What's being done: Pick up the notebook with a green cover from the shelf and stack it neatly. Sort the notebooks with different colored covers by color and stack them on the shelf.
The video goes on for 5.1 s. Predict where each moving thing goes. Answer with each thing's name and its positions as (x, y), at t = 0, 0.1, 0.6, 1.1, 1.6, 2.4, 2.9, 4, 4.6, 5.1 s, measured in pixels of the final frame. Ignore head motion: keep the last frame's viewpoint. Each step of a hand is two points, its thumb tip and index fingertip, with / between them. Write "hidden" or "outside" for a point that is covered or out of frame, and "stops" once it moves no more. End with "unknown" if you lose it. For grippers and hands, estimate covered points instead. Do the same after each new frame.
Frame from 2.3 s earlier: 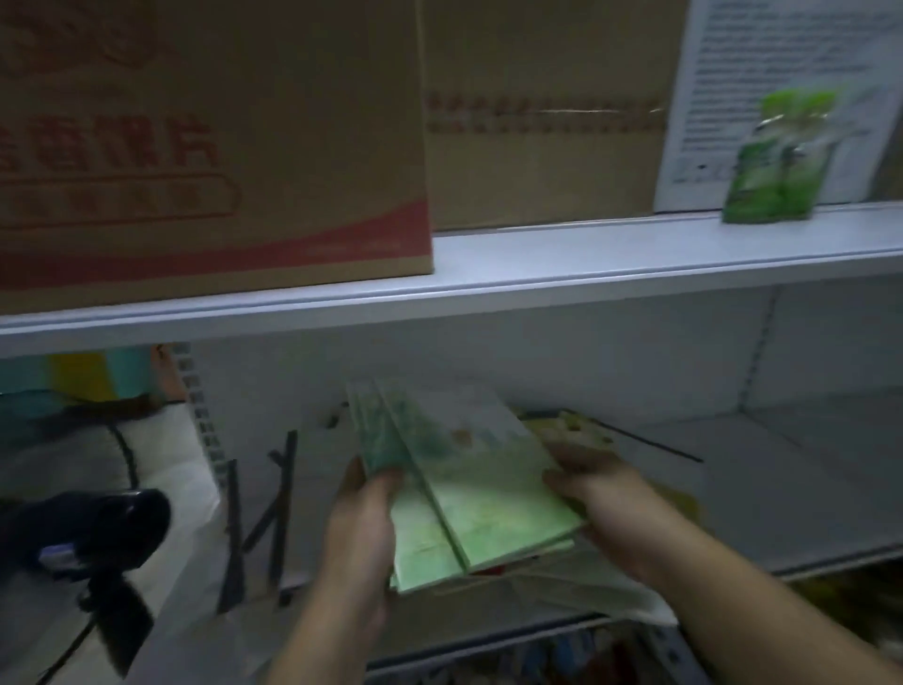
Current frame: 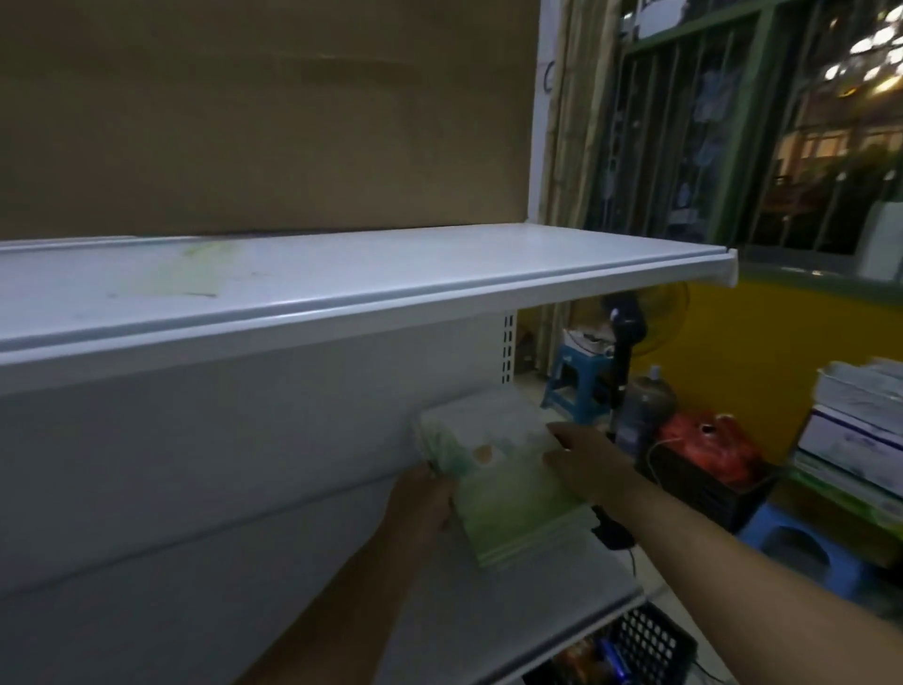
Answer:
stack of green-cover notebooks: (497, 470) (493, 474) (494, 470) (497, 450) stops
left hand: (457, 474)/(463, 479) (459, 479)/(469, 486) (458, 475)/(477, 473) outside unknown
right hand: (551, 454)/(534, 453) (543, 451)/(532, 450) (540, 452)/(529, 438) (321, 483)/(341, 439) unknown

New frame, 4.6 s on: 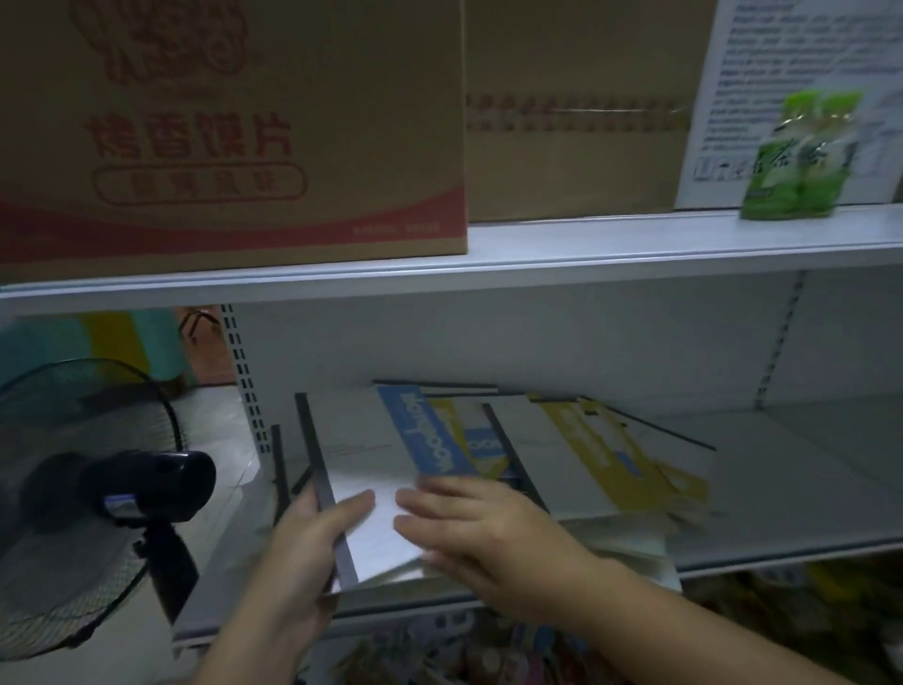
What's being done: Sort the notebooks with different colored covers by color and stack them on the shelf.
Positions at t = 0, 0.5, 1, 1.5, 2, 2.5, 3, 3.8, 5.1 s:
bunch of yellow and blue striped notebooks: (388, 477) (404, 482) (545, 477) (900, 546) outside outside outside outside outside
left hand: (378, 491)/(382, 463) (396, 486)/(392, 458) (508, 469)/(532, 475) (891, 531)/(897, 509) outside outside outside outside outside
right hand: (416, 544)/(397, 514) (557, 502)/(535, 454) (530, 560)/(526, 521) outside outside outside outside outside outside

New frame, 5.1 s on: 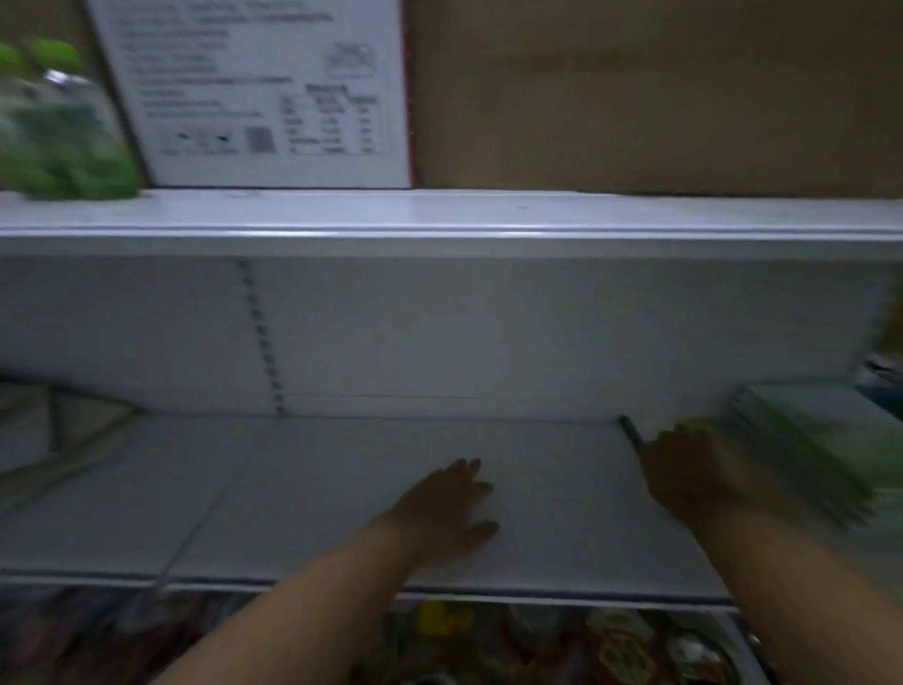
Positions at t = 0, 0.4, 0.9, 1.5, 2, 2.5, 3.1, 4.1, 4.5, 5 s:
left hand: (496, 513)/(493, 466) outside outside outside outside outside outside outside outside outside
right hand: (654, 474)/(640, 452) (90, 569)/(83, 533) outside outside outside outside outside outside outside outside

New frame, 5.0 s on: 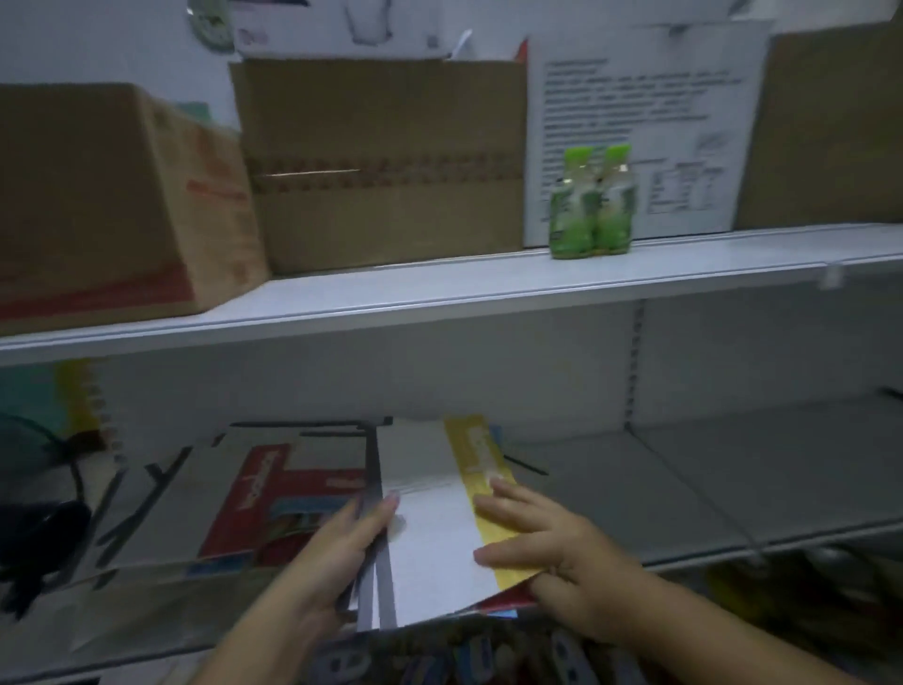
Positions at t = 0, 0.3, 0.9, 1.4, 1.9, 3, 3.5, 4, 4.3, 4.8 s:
bunch of blue, red and yellow striped notebooks: (444, 518) (817, 536) outside outside outside outside outside hidden hidden hidden
left hand: (402, 499)/(406, 494) (762, 522)/(747, 504) outside outside outside outside outside (639, 543)/(572, 511) (480, 589)/(414, 558) (311, 563)/(282, 522)
right hand: (522, 566)/(464, 540) (870, 554)/(854, 490) outside outside outside outside outside (751, 458)/(713, 435) (590, 583)/(553, 559) (347, 498)/(332, 472)

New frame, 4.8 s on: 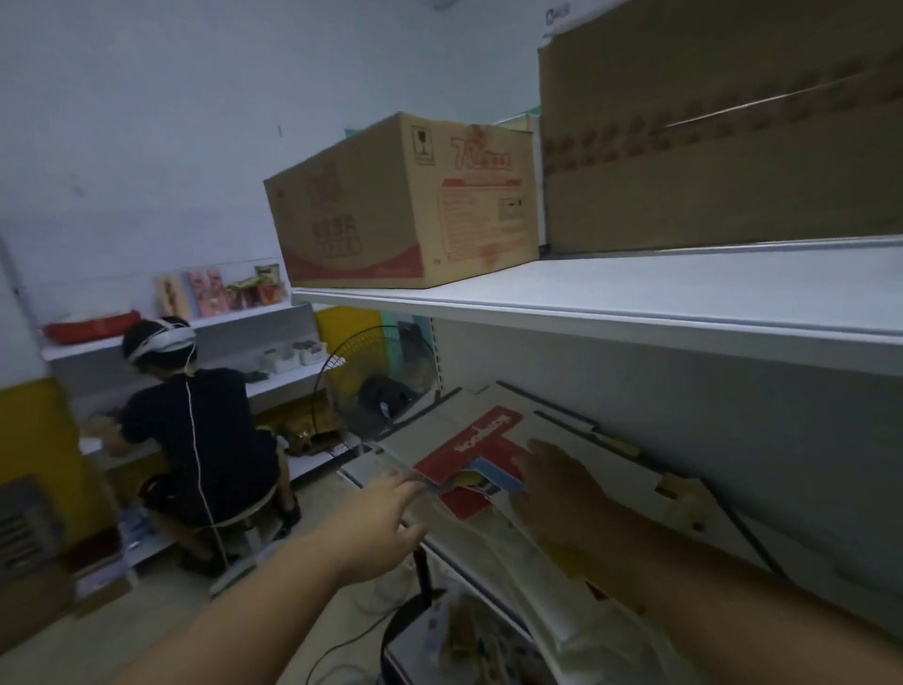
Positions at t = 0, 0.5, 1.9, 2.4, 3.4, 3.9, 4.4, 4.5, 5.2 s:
bunch of red and blue striped notebooks: (444, 435) (437, 427) (364, 449) (377, 449) (380, 426) (409, 440) (456, 462) (478, 488) hidden
left hand: (436, 517)/(441, 472) (382, 419)/(391, 421) (355, 431)/(375, 440) (355, 435)/(365, 423) (368, 423)/(385, 414) (379, 431)/(394, 414) (427, 457)/(447, 432) (456, 466)/(476, 447) unknown
right hand: (509, 486)/(513, 455) (402, 468)/(430, 464) (362, 433)/(357, 453) (484, 451)/(496, 445) (364, 448)/(354, 431) (512, 472)/(530, 473) (475, 466)/(490, 449) (494, 501)/(513, 471) unknown

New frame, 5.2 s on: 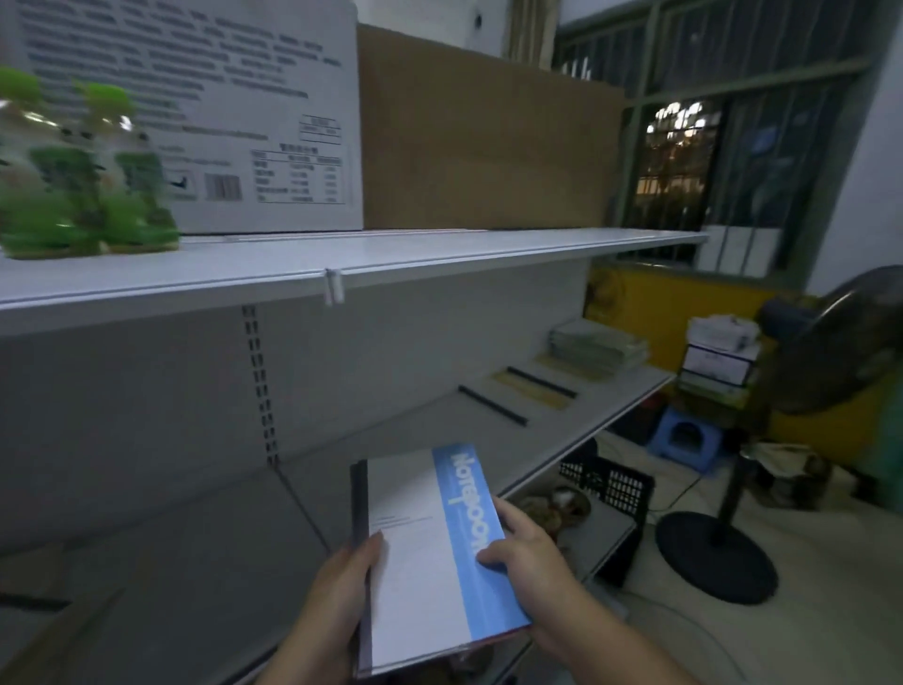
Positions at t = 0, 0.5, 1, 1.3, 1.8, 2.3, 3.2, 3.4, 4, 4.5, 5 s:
bunch of red and blue striped notebooks: (435, 555) (560, 415) (587, 365) (562, 359) (565, 362) (568, 359) hidden hidden hidden hidden hidden
left hand: (386, 535)/(399, 535) (522, 419)/(531, 410) (590, 368)/(569, 373) (581, 375)/(547, 366) (583, 373)/(562, 362) (423, 461)/(384, 448) outside outside unknown
right hand: (479, 556)/(465, 503) (595, 421)/(568, 399) (602, 364)/(599, 367) (581, 368)/(572, 359) (579, 377)/(570, 377) (498, 384)/(473, 367) outside outside unknown

